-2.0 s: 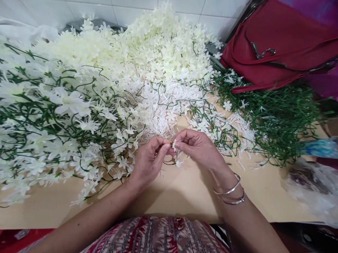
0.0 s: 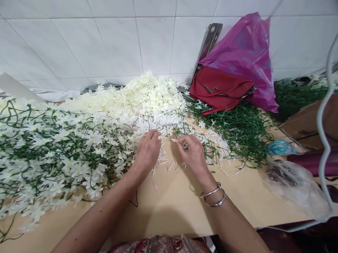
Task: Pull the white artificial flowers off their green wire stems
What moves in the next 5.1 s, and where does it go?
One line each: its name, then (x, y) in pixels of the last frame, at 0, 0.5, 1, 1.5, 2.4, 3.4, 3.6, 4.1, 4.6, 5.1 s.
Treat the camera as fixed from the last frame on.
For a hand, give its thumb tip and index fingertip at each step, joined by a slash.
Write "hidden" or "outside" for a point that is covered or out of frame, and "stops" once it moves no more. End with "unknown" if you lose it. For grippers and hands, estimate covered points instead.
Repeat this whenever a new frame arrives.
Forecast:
small white flower: hidden hidden hidden (149, 136) (168, 140) (175, 139) (175, 140) (174, 140) (176, 141) (179, 139)
left hand: (158, 139)/(162, 136) (154, 140)/(155, 140) (97, 113)/(91, 93) (152, 137)/(155, 133) (169, 138)/(167, 141) (176, 142)/(174, 139) (175, 142)/(175, 142) (173, 142)/(172, 140) (174, 144)/(175, 143) (154, 130)/(153, 125)
right hand: (180, 142)/(178, 144) (181, 141)/(178, 142) (183, 139)/(178, 139) (184, 137)/(178, 137) (178, 141)/(178, 141) (178, 141)/(181, 140) (177, 141)/(181, 141) (175, 142)/(180, 140) (177, 141)/(177, 136) (182, 138)/(183, 139)

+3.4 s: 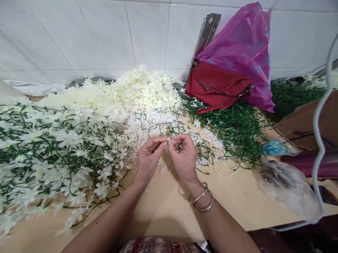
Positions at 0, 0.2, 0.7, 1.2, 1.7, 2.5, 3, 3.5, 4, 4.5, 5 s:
small white flower: (168, 140) (167, 141) (166, 140) (168, 142) (172, 140) (176, 139) (164, 150) (161, 154) stops
green wire stem: hidden hidden hidden hidden hidden (146, 122) (147, 166) (149, 165) (149, 168) (150, 168) (151, 170)
left hand: (168, 143)/(166, 140) (167, 144)/(167, 143) (165, 143)/(165, 141) (166, 145)/(167, 144) (145, 130)/(144, 124) (149, 129)/(149, 128) (156, 152)/(156, 157) (156, 157)/(159, 159) stops
right hand: (170, 142)/(174, 141) (170, 142)/(174, 142) (168, 143)/(172, 141) (170, 142)/(170, 136) (175, 138)/(176, 140) (177, 137)/(179, 138) (165, 150)/(167, 148) (161, 154)/(164, 152) (157, 155)/(161, 155) (156, 156)/(161, 155) (160, 155)/(163, 154)

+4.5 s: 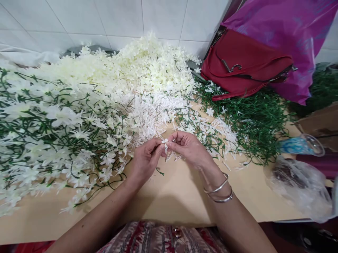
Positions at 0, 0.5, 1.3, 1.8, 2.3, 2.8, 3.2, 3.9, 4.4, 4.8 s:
small white flower: (165, 143) (168, 143) (169, 143) (171, 173) stops
green wire stem: (156, 156) (158, 158) (158, 159) (154, 170) (152, 167) stops
small white flower: hidden hidden hidden (175, 150) (168, 145) (162, 141) (165, 142) (160, 138) (158, 137) (157, 139)
left hand: (164, 145)/(165, 149) (164, 145)/(165, 149) (165, 144)/(166, 148) (169, 159)/(170, 159) (164, 144)/(166, 145) (162, 142)/(160, 143) (162, 142)/(164, 141) (161, 140)/(157, 141) (160, 138)/(157, 137) (161, 139)/(158, 142)
right hand: (165, 144)/(168, 143) (169, 143)/(171, 142) (170, 141)/(172, 140) (181, 145)/(180, 147) (174, 140)/(173, 141) (164, 143)/(166, 143) (166, 141)/(170, 147) (163, 141)/(162, 141) (175, 134)/(173, 134) (173, 135)/(171, 136)

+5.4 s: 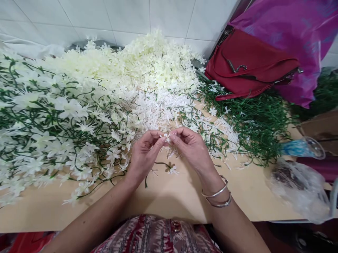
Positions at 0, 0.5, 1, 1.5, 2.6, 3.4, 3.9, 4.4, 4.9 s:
green wire stem: (155, 163) (155, 163) (155, 163) (155, 163) (155, 163) (155, 163) (155, 163) (154, 163) (162, 158)
small white flower: (166, 137) (164, 135) (166, 137) (165, 137) (164, 135) (165, 134) (170, 132) (178, 130) (180, 129)
left hand: (166, 139)/(165, 137) (165, 136)/(159, 138) (167, 139)/(163, 140) (164, 138)/(164, 141) (164, 134)/(161, 137) (165, 135)/(164, 138) (162, 138)/(165, 135) (146, 181)/(146, 187) (162, 159)/(163, 162)
right hand: (169, 136)/(170, 137) (168, 138)/(167, 133) (168, 137)/(167, 136) (168, 137)/(168, 142) (169, 136)/(170, 136) (170, 136)/(169, 128) (177, 132)/(175, 134) (179, 131)/(180, 134) (181, 130)/(183, 131)

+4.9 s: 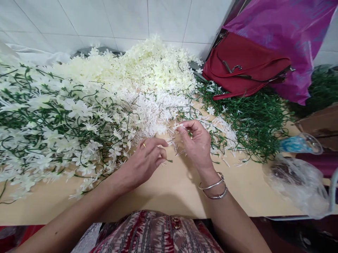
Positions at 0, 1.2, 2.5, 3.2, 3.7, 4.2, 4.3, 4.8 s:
green wire stem: (161, 155) (158, 143) (158, 144) (158, 144) (162, 138) hidden hidden hidden
small white flower: (178, 127) (168, 140) (166, 142) (165, 140) (172, 137) hidden hidden hidden
left hand: (161, 155)/(163, 159) (163, 140)/(164, 144) (162, 141)/(163, 145) (162, 140)/(163, 144) (163, 139)/(167, 138) unknown
right hand: (179, 127)/(181, 129) (166, 139)/(170, 141) (165, 142)/(169, 141) (164, 139)/(167, 139) (180, 127)/(174, 125) (177, 127)/(177, 127) (173, 130)/(170, 127) (173, 129)/(169, 133)

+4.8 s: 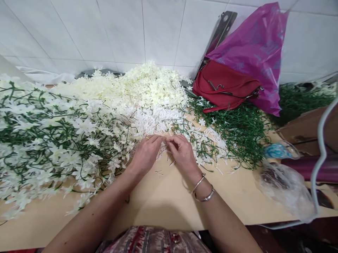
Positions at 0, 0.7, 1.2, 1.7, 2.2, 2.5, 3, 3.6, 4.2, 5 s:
small white flower: (163, 139) (163, 136) (160, 138) (164, 141) (168, 143) (165, 142) (166, 140) (168, 138) (169, 142) (186, 134)
left hand: (160, 143)/(167, 140) (161, 139)/(159, 135) (161, 137)/(158, 137) (164, 140)/(164, 140) (165, 145)/(168, 142) (165, 142)/(165, 141) (165, 142)/(164, 140) (168, 142)/(166, 143) (168, 144)/(168, 143) (168, 124)/(169, 125)
right hand: (169, 141)/(166, 144) (173, 140)/(168, 141) (173, 140)/(173, 141) (167, 144)/(170, 145) (168, 145)/(170, 145) (168, 141)/(170, 143) (168, 142)/(168, 146) (169, 141)/(170, 145) (170, 140)/(170, 142) (185, 133)/(185, 135)

